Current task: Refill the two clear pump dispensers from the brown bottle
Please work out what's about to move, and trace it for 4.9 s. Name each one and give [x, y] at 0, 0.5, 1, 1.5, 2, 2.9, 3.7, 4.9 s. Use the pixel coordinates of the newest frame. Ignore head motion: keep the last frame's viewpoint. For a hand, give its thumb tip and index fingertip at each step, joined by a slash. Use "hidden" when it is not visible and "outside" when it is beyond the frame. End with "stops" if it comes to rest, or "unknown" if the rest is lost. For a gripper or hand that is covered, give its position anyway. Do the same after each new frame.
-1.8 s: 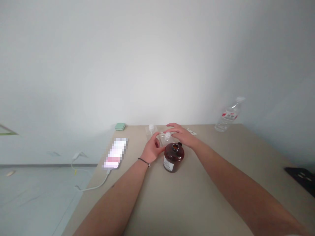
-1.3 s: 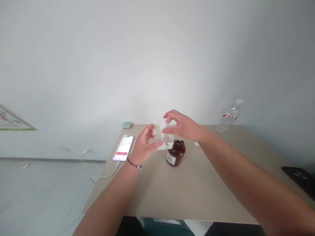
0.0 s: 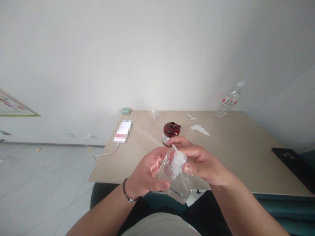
clear square pump dispenser: [176, 178] [169, 153] [157, 140] [164, 158] [171, 186] [172, 197] [165, 175] [165, 179]
large crumpled white tissue: [200, 130] [200, 130] [193, 129] [173, 149] [186, 196] hidden [176, 170] hidden
left hand: [170, 186]/[173, 153] [166, 164]/[160, 141] [156, 146]/[152, 132] [163, 167]/[157, 144] [158, 180]/[166, 145] [156, 191]/[177, 174] [168, 203]/[158, 145] [175, 208]/[160, 158]
right hand: [183, 168]/[170, 166] [187, 138]/[180, 134] [196, 129]/[192, 128] [176, 159]/[166, 146] [190, 203]/[164, 167] outside/[156, 171] [185, 173]/[163, 154] [180, 154]/[156, 163]

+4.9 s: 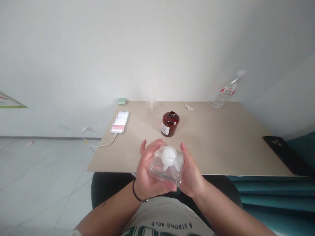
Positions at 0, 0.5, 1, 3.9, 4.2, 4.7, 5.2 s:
clear square pump dispenser: [167, 165] [166, 162] [168, 157] [167, 147] [166, 153] [175, 160] [172, 155]
large crumpled white tissue: hidden [173, 154] [179, 156] hidden [177, 135] [182, 166] [204, 177]
left hand: [177, 191]/[162, 146] [176, 173]/[162, 153] [177, 165]/[161, 144] [173, 160]/[159, 137] [177, 168]/[152, 145] [180, 171]/[167, 146] [174, 166]/[168, 145]
right hand: [181, 142]/[157, 151] [188, 154]/[164, 142] [182, 172]/[177, 141] unknown

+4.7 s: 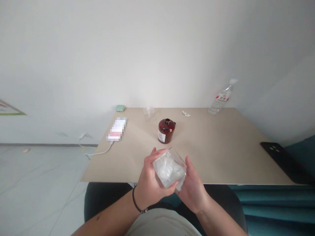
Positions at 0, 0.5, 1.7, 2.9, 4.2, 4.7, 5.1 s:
clear square pump dispenser: [169, 169] [167, 163] [206, 136] [209, 130] stops
brown bottle with white label: [166, 131] [166, 131] [157, 126] [144, 122] stops
large crumpled white tissue: [176, 176] [199, 187] [214, 140] [218, 144] stops
left hand: [175, 181]/[161, 155] [169, 175]/[163, 153] [164, 127]/[155, 114] [178, 143]/[173, 131] [165, 206]/[164, 198] [170, 161]/[169, 143] [192, 222]/[196, 181]
right hand: [185, 156]/[162, 159] [196, 163]/[194, 170] [207, 128]/[211, 133] [225, 132]/[222, 136] stops

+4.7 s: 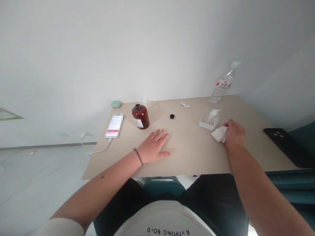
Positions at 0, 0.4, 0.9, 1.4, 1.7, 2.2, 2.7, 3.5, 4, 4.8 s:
clear square pump dispenser: [148, 108] [148, 108] [148, 108] [148, 108] [148, 108] [148, 108] [148, 108] [148, 108] [146, 106] [160, 126]
brown bottle with white label: [141, 117] [141, 117] [141, 117] [141, 117] [141, 117] [141, 117] [158, 115] [165, 107] stops
large crumpled white tissue: [220, 134] [220, 135] [219, 134] [219, 135] [219, 134] [219, 134] [219, 133] [220, 134] [220, 133] [213, 136]
white pump head with tube: [147, 103] [147, 103] [147, 103] [147, 103] [147, 103] [147, 103] [147, 103] [147, 103] [145, 101] [161, 123]
left hand: [170, 154]/[169, 136] [193, 211]/[197, 172] [190, 218]/[196, 179] [166, 140]/[170, 130] [163, 139]/[168, 128] [147, 118]/[134, 107] [164, 117]/[155, 107] [157, 108]/[148, 98] [149, 110]/[139, 98] [163, 134]/[156, 116]
right hand: [228, 121]/[224, 126] [229, 121]/[225, 126] [229, 121]/[225, 126] [228, 121]/[224, 126] [228, 121]/[224, 126] [227, 121]/[223, 126] [227, 121]/[224, 125] [228, 120]/[224, 125] [228, 121]/[224, 125] [220, 124]/[219, 129]

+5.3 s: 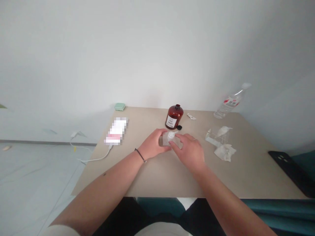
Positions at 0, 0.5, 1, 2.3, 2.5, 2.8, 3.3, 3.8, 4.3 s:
white pump head with tube: [171, 136] [172, 135] [172, 135] [172, 135] [172, 135] [172, 134] [171, 134] [173, 132] [179, 127]
right hand: [171, 141]/[174, 139] [167, 137]/[170, 138] [168, 138]/[171, 135] [173, 137]/[175, 122] [172, 139]/[175, 123] [175, 136]/[175, 123] [168, 138]/[170, 132] [171, 134]/[169, 131] [175, 130]/[177, 129]

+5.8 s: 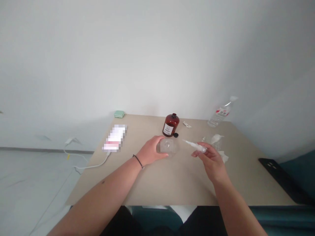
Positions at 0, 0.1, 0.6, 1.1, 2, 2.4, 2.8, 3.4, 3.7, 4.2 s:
brown bottle with white label: [171, 125] [171, 125] [171, 125] [171, 125] [174, 123] [193, 134] [198, 147] [187, 147] [186, 146] [184, 146]
white pump head with tube: [200, 148] [199, 148] [186, 127] [188, 127] [185, 128] stops
right hand: [197, 150]/[196, 144] [196, 150]/[195, 143] [185, 134]/[184, 126] [188, 136]/[184, 129] [171, 125]/[180, 114] [193, 134]/[202, 121] [194, 152]/[201, 132] [187, 155]/[180, 138] [187, 153]/[178, 138] [187, 152]/[178, 135]

